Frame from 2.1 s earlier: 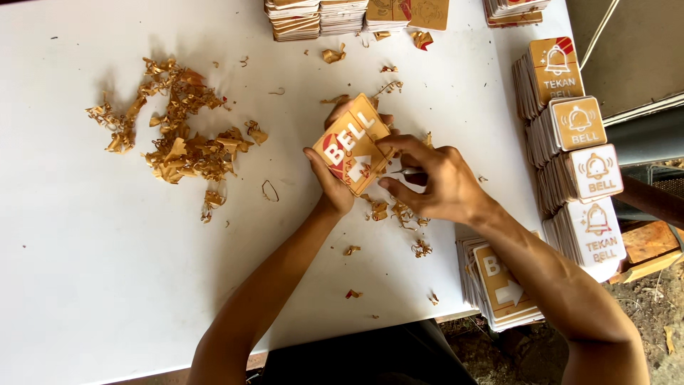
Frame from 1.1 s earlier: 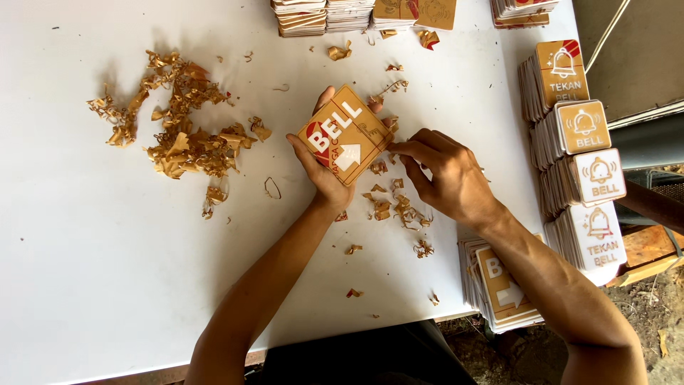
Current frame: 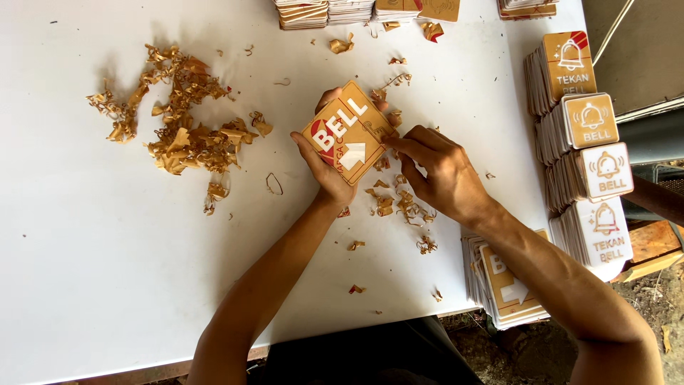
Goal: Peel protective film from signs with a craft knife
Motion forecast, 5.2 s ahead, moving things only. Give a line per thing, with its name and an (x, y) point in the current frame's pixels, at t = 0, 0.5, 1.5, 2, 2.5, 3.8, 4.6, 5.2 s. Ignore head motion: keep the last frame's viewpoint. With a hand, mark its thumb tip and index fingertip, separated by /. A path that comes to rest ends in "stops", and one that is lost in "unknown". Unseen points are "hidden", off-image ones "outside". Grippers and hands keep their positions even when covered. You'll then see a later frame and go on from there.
BELL sign with arrow: (349, 133) (353, 136) (353, 135) (362, 137) stops
craft knife: hidden (430, 156) (423, 174) (436, 151) hidden hidden hidden hidden
left hand: (291, 136)/(337, 89) (295, 137)/(344, 92) (294, 133)/(342, 88) (305, 131)/(358, 85) (302, 129)/(363, 87) (303, 130)/(366, 91) (305, 122)/(356, 90) (304, 139)/(362, 98)
right hand: (400, 154)/(385, 145) (409, 147)/(395, 138) (401, 175)/(382, 158) (411, 152)/(399, 141) (402, 156)/(390, 152) (399, 155)/(389, 155) (407, 151)/(392, 149) (394, 156)/(382, 152)

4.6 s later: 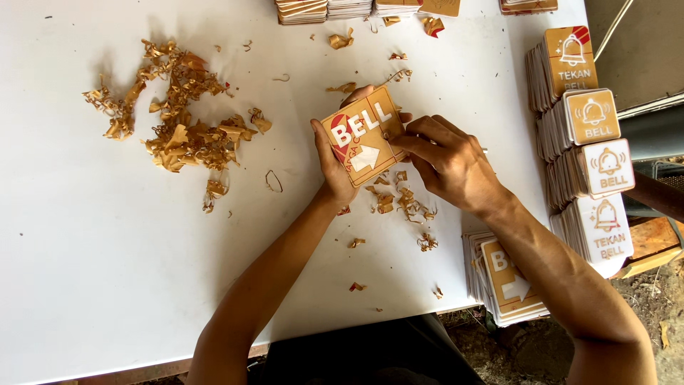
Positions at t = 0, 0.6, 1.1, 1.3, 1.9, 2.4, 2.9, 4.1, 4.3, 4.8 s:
BELL sign with arrow: (363, 136) (360, 136) (358, 137) (361, 138) (363, 138) (362, 138) (352, 130) (388, 157) (390, 158) (394, 160)
craft knife: hidden hidden hidden hidden hidden hidden (422, 189) (426, 162) (427, 163) hidden
left hand: (305, 118)/(357, 86) (304, 135)/(362, 94) (304, 134)/(359, 94) (304, 136)/(365, 98) (313, 133)/(372, 98) (306, 127)/(358, 97) (296, 130)/(342, 84) (347, 129)/(406, 127) (350, 126)/(402, 123) (353, 128)/(398, 126)
right hand: (408, 147)/(393, 145) (395, 153)/(383, 148) (396, 152)/(387, 148) (397, 151)/(387, 149) (396, 147)/(386, 147) (401, 146)/(383, 135) (403, 185)/(376, 184) (385, 174)/(376, 175) stops

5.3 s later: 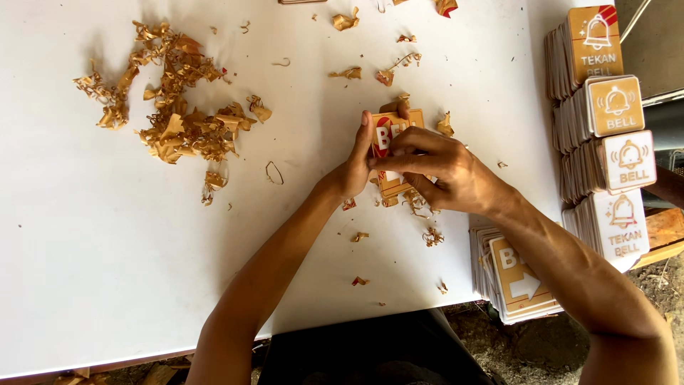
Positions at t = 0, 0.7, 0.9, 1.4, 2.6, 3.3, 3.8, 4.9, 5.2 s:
BELL sign with arrow: (402, 154) (388, 143) (388, 135) (378, 123) (395, 158) (390, 151) (387, 159) (390, 154) (392, 154)
craft knife: hidden (413, 166) (415, 154) (406, 179) (639, 34) (452, 145) hidden hidden hidden
left hand: (361, 122)/(409, 121) (349, 114)/(402, 107) (343, 120)/(398, 103) (322, 104)/(378, 73) (355, 112)/(435, 108) (349, 98)/(416, 97) (352, 103)/(416, 105) (330, 98)/(420, 111) (334, 112)/(420, 121)
right hand: (394, 168)/(375, 166) (403, 172)/(380, 155) (397, 180)/(382, 143) (391, 178)/(394, 180) (567, 48)/(587, 36) (414, 147)/(376, 133) (376, 143)/(368, 144) (379, 141)/(360, 141) (403, 112)/(381, 106)

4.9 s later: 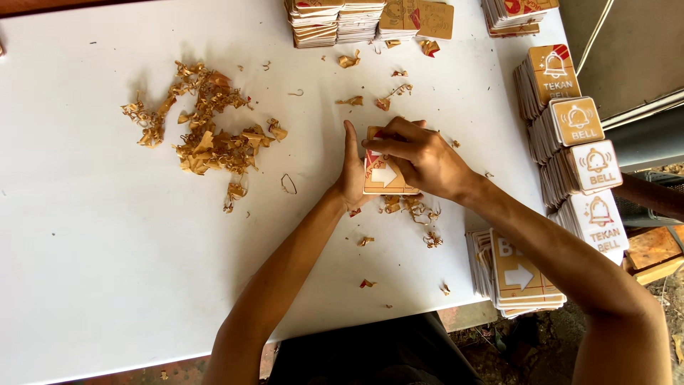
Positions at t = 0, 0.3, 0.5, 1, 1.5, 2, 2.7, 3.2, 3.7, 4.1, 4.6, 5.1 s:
BELL sign with arrow: (392, 160) (394, 163) (393, 161) (388, 149) (385, 145) (381, 134) (460, 167) (601, 234) (526, 259) (521, 257) (522, 269) (522, 269)
craft knife: hidden hidden (441, 128) hidden hidden hidden hidden (648, 241) hidden hidden hidden (406, 52)
thin strip of brown film: hidden (386, 124) (398, 119) (465, 104) (480, 168) (495, 208) hidden hidden hidden hidden hidden hidden
left hand: (342, 115)/(415, 125) (344, 127)/(416, 136) (343, 124)/(416, 132) (346, 117)/(407, 103) (342, 117)/(400, 99) (329, 111)/(389, 85) (418, 175)/(454, 140) (398, 210)/(412, 179) (383, 217)/(396, 191) (384, 217)/(397, 190) (370, 206)/(389, 183) (326, 149)/(356, 153)
right hand: (383, 148)/(367, 148) (402, 124)/(384, 118) (416, 119)/(402, 111) (510, 111)/(506, 103) (545, 193)/(539, 190) (534, 216)/(545, 183) (436, 216)/(480, 165) (539, 260)/(657, 202) (482, 274)/(568, 240) (483, 282)/(541, 257) (519, 232)/(577, 212) (402, 66)/(413, 67)

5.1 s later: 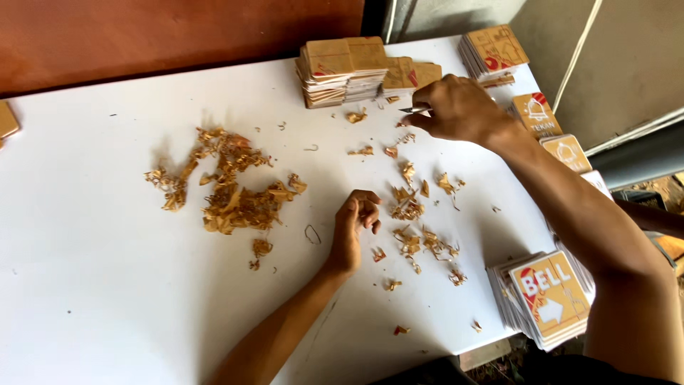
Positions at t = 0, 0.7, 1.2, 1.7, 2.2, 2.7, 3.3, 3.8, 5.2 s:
craft knife: (416, 109) (396, 34) (387, 30) (406, 33) (408, 213) (417, 192) hidden hidden hidden
small brown sign with bell icon: (367, 53) (367, 53) (367, 49) (382, 54) (383, 213) (381, 179) (389, 184) (381, 185) (396, 188)
left hand: (353, 200)/(378, 200) (356, 197)/(381, 204) (356, 197)/(377, 205) (358, 200)/(379, 207) (349, 201)/(381, 181) (353, 170)/(385, 149) (362, 172)/(393, 156) (367, 175)/(380, 153) (372, 174)/(402, 160)
right hand: (413, 121)/(422, 122) (382, 69)/(400, 57) (378, 76)/(377, 41) (402, 83)/(385, 42) (396, 246)/(393, 204) (430, 198)/(422, 191) (430, 201)/(411, 189) (428, 208)/(414, 202) (424, 199)/(405, 190)

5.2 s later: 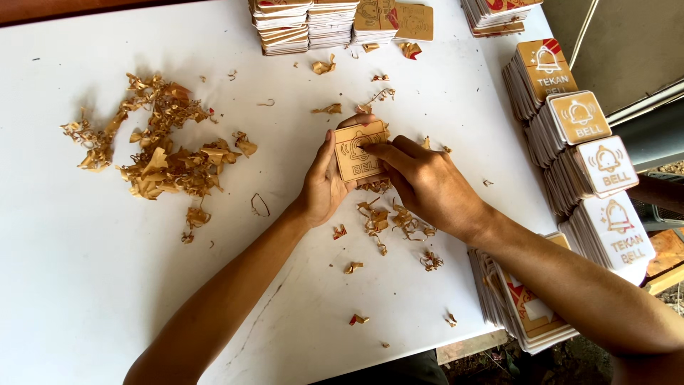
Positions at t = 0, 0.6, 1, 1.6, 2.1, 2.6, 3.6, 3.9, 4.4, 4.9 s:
craft knife: hidden hidden (385, 152) hidden hidden (390, 154) (387, 176) (384, 180) (406, 184) hidden
left hand: (326, 130)/(368, 116) (326, 130)/(367, 115) (318, 129)/(354, 109) (319, 128)/(353, 111) (320, 131)/(350, 115) (314, 130)/(345, 112) (322, 131)/(362, 102) (320, 132)/(363, 103) (324, 130)/(367, 110) (318, 128)/(354, 115)
right hand: (389, 162)/(366, 150) (389, 159)/(367, 140) (390, 162)/(367, 133) (387, 166)/(364, 152) (381, 171)/(361, 154) (391, 161)/(368, 140) (374, 184)/(352, 153) (376, 189)/(350, 161) (376, 195)/(359, 183) (402, 155)/(381, 143)

